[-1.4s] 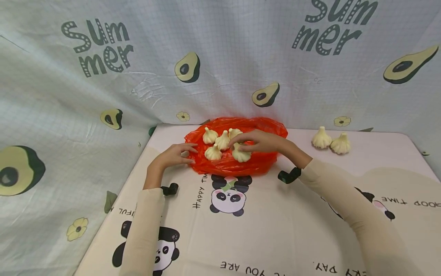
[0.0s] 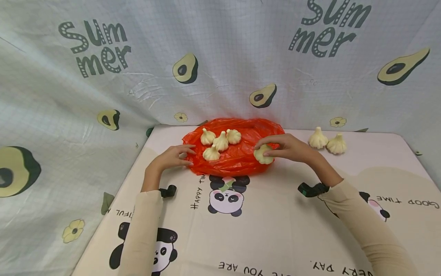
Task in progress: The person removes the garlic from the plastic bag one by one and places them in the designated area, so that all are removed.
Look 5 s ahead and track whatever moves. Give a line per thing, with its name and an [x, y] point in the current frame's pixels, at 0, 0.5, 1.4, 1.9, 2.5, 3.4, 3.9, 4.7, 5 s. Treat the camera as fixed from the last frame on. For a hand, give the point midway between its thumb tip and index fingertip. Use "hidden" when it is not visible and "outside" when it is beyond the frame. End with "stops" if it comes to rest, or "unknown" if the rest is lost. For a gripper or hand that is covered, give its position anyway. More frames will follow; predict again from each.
white garlic bulb: [264, 154] [273, 154] [285, 154] [301, 154] [328, 153] [348, 148] [354, 145] [363, 141] [365, 143]
right hand: [257, 153] [266, 152] [279, 152] [295, 151] [324, 150] [342, 144] [347, 141] [358, 135] [359, 137]

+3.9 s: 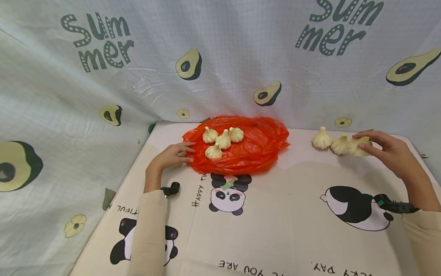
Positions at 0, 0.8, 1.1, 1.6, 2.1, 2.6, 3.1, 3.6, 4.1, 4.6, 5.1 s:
white garlic bulb: [360, 146] [370, 143] [372, 144] [369, 145] [366, 147] [365, 148] [361, 150] stops
right hand: [353, 142] [364, 136] [365, 138] [362, 137] [360, 137] [359, 140] [354, 144] [353, 143] [351, 132] [338, 138] [321, 146]

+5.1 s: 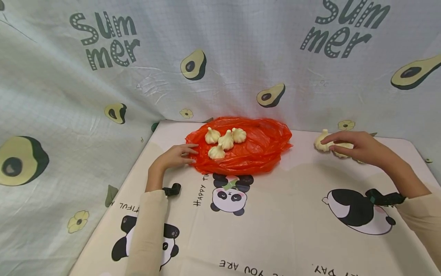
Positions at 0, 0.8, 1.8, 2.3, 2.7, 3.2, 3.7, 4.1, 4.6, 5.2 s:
right hand: [324, 148] [303, 152] [277, 151] [266, 153] [256, 148] [247, 141] [240, 135] [235, 132] [232, 133] [232, 135]

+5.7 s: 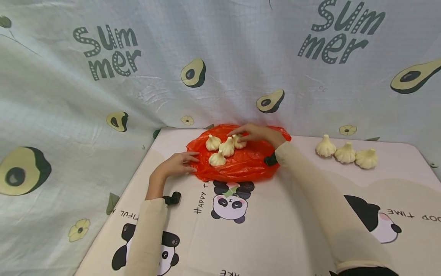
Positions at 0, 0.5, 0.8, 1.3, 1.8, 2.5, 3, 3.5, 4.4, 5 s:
white garlic bulb: [239, 141] [241, 138] [242, 141] [254, 141] [280, 147] [310, 153] [321, 162] stops
right hand: [231, 140] [234, 137] [235, 139] [246, 138] [274, 143] [305, 149] [315, 156] [318, 157] [321, 154] [303, 152]

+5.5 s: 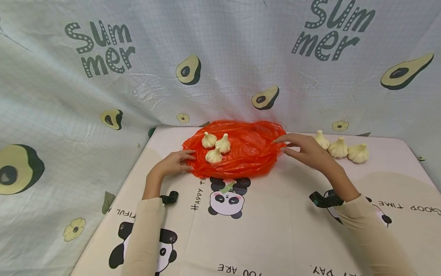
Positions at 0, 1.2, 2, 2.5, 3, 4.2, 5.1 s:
white garlic bulb: [223, 145] [223, 145] [223, 145] [223, 145] [222, 145] [229, 144] [241, 143]
right hand: [276, 148] [234, 136] [222, 136] [222, 138] [220, 138] [221, 140] [231, 140]

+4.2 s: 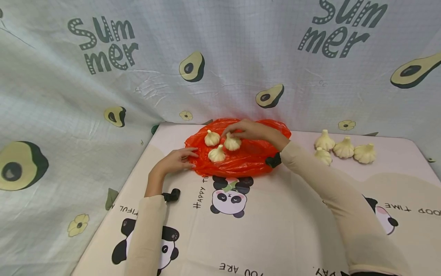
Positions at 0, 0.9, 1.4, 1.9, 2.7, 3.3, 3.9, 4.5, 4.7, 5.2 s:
white garlic bulb: [232, 143] [244, 142] [251, 144] [258, 144] [265, 145] [272, 144] [288, 141] [313, 144] [322, 143] [336, 147]
right hand: [224, 138] [234, 139] [241, 142] [248, 143] [256, 143] [264, 142] [282, 139] [307, 141] [317, 141] [330, 144]

